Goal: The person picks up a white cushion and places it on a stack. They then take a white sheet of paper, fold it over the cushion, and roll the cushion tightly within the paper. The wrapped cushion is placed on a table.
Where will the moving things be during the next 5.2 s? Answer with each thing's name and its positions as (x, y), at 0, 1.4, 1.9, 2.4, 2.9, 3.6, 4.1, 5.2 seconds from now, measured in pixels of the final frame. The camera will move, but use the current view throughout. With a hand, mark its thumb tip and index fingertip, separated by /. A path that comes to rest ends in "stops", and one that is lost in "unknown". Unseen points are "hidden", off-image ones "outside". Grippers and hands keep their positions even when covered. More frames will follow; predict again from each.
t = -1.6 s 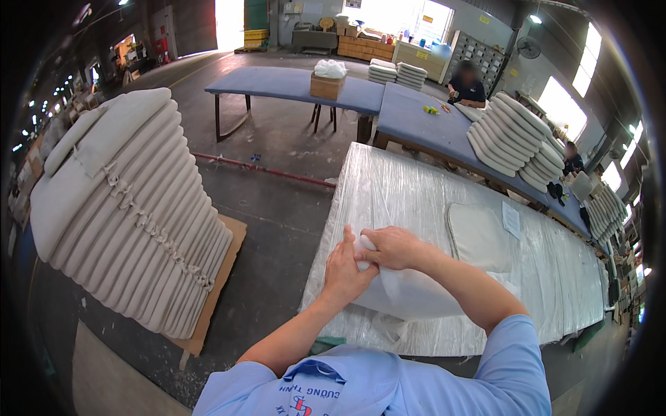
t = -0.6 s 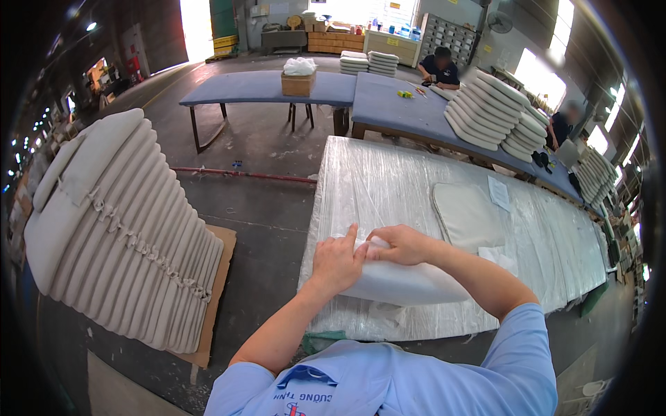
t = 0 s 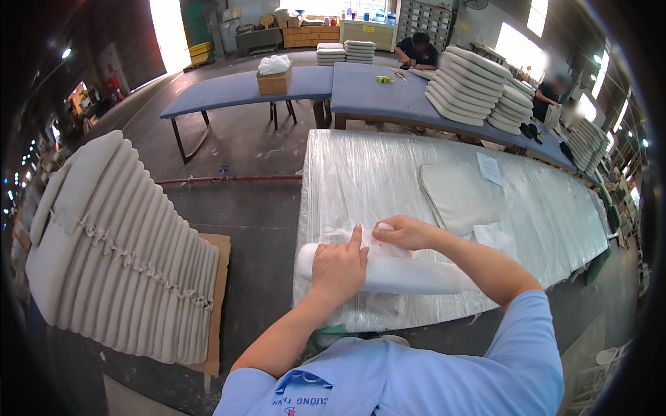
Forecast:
white padded cushion: (385, 275) (366, 276) (370, 272) (358, 276) (355, 269) (400, 246) (389, 270) (383, 275)
white batting scrap: (385, 228) (422, 225) (427, 242) hidden hidden (433, 314) (401, 351) (338, 349)
left hand: (365, 251)/(356, 228) (424, 251)/(420, 229) (431, 240)/(428, 220) (426, 251)/(412, 234) (434, 243)/(425, 238) (326, 194)/(339, 200) (354, 240)/(354, 235) (306, 286)/(302, 269)
right hand: (372, 241)/(372, 239) (421, 237)/(418, 233) (425, 250)/(422, 257) (413, 255)/(407, 258) (419, 280)/(410, 267) (429, 292)/(428, 286) (403, 332)/(406, 328) (336, 351)/(345, 352)

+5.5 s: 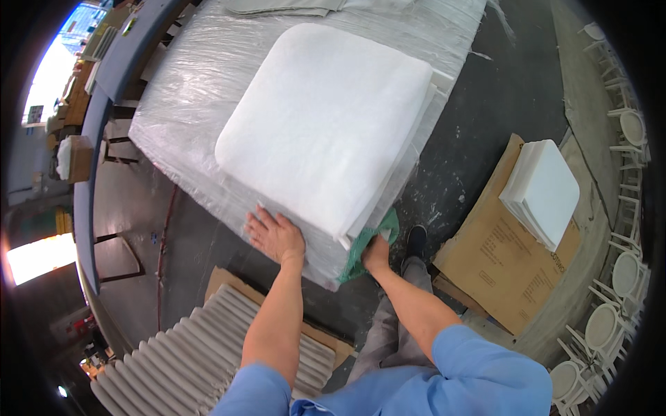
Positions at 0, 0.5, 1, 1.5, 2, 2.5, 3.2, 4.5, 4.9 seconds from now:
beige fabric cushion cover: (283, 6) (283, 6) (283, 6) (283, 6) outside outside outside (588, 223) (555, 251)
left hand: (277, 216)/(254, 209) (285, 221)/(261, 212) (287, 220)/(262, 209) (286, 223)/(261, 212) (289, 228)/(266, 222) (364, 265)/(358, 264) (293, 250)/(293, 244) (631, 231)/(630, 206) (579, 288)/(583, 232)
right hand: (359, 241)/(365, 229) (349, 227)/(346, 214) (390, 263)/(389, 258) (354, 43)/(355, 50) (340, 15)/(343, 18) outside unknown

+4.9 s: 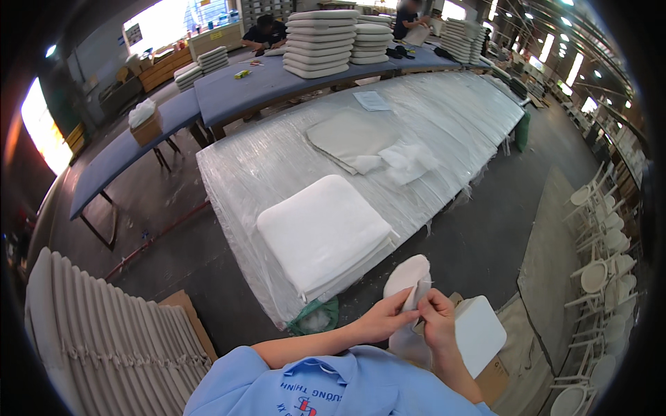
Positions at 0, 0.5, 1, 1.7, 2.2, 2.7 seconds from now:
beige fabric cushion cover: (410, 302) (342, 320) (278, 283) (286, 291) stops
beige fabric cushion cover: (352, 137) (352, 137) (352, 137) (336, 132) (336, 142) (326, 131)
left hand: (416, 310)/(423, 291) (318, 297)/(327, 298) (242, 253)/(247, 250) (258, 260)/(248, 251) stops
right hand: (418, 300)/(420, 305) (378, 307)/(377, 313) (366, 257)/(364, 259) (319, 142)/(322, 144) (325, 127)/(328, 124) (310, 233)/(308, 235)

